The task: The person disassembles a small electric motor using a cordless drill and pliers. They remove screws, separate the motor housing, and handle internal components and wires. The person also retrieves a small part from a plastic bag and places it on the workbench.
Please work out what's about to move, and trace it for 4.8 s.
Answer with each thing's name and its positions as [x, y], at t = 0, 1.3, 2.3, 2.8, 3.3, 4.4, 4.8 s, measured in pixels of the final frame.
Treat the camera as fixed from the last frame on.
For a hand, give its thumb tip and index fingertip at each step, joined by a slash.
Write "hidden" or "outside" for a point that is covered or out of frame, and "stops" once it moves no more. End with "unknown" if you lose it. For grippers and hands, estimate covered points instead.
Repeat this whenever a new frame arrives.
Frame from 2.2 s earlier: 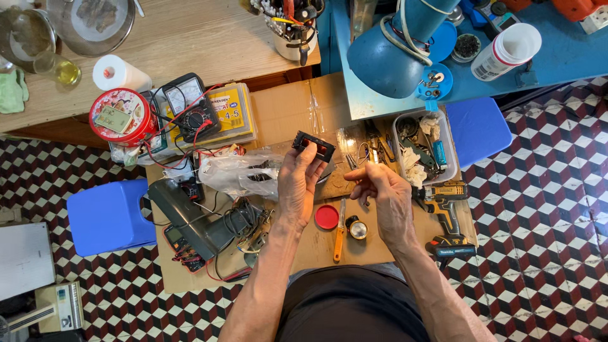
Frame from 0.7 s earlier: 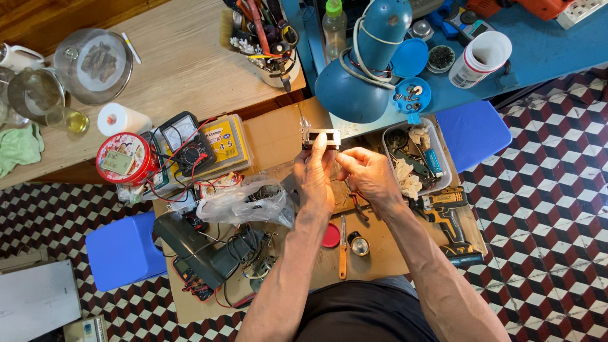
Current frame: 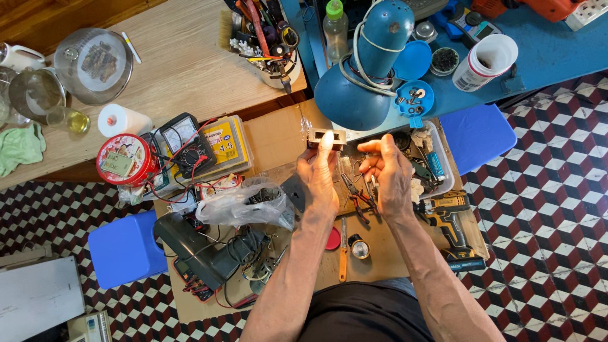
small black rectangular motor part with copper slot: [326, 139] [311, 146] [310, 153] [295, 154] [339, 141] [354, 147] [349, 139]
left hand: [327, 141]/[318, 143] [312, 149]/[309, 141] [312, 152]/[322, 148] [297, 154]/[298, 153] [338, 147]/[340, 139] [353, 147]/[355, 140] [356, 143]/[346, 133]
right hand: [386, 140]/[368, 145] [336, 175]/[341, 153] [345, 159]/[337, 156] [410, 170]/[404, 178] [413, 256]/[414, 222] [428, 251]/[428, 232] [429, 256]/[428, 239]

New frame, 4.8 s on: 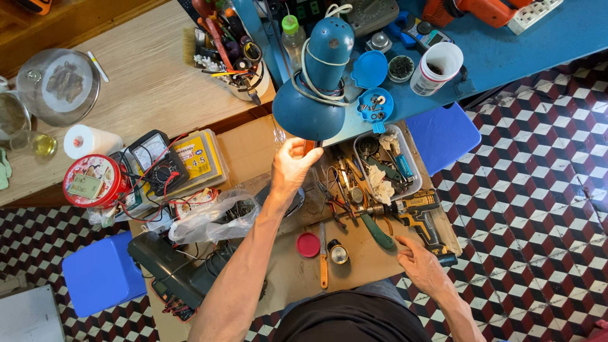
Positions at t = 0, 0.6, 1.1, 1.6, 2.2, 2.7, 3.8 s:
small black rectangular motor part with copper slot: [312, 146] [321, 141] [320, 150] [320, 150] [315, 137] hidden [302, 125]
left hand: [319, 150]/[310, 141] [329, 147]/[320, 120] [367, 241]/[369, 230] [338, 194]/[334, 190] [314, 134]/[307, 121] [304, 136]/[305, 128] outside
right hand: [400, 254]/[400, 237] [417, 266]/[417, 248] [428, 319]/[423, 301] [451, 322]/[442, 322] [383, 241]/[380, 237] [373, 226]/[371, 224] outside

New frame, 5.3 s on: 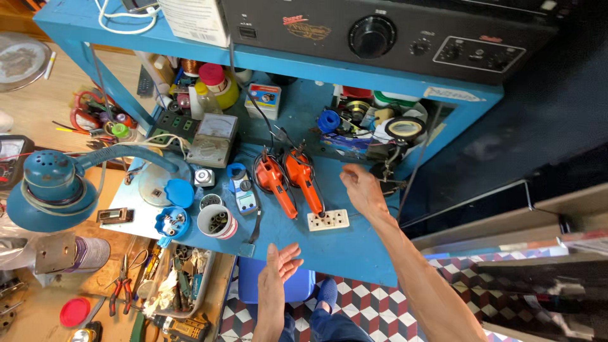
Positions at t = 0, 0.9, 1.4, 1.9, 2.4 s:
left hand: [268, 247]/[295, 248] [288, 234]/[293, 225] [343, 134]/[332, 93] [340, 154]/[343, 106] [338, 151]/[343, 116]
right hand: [342, 175]/[344, 167] [353, 134]/[348, 132] [340, 161]/[338, 159] [357, 156]/[362, 151] [366, 156]/[368, 148]

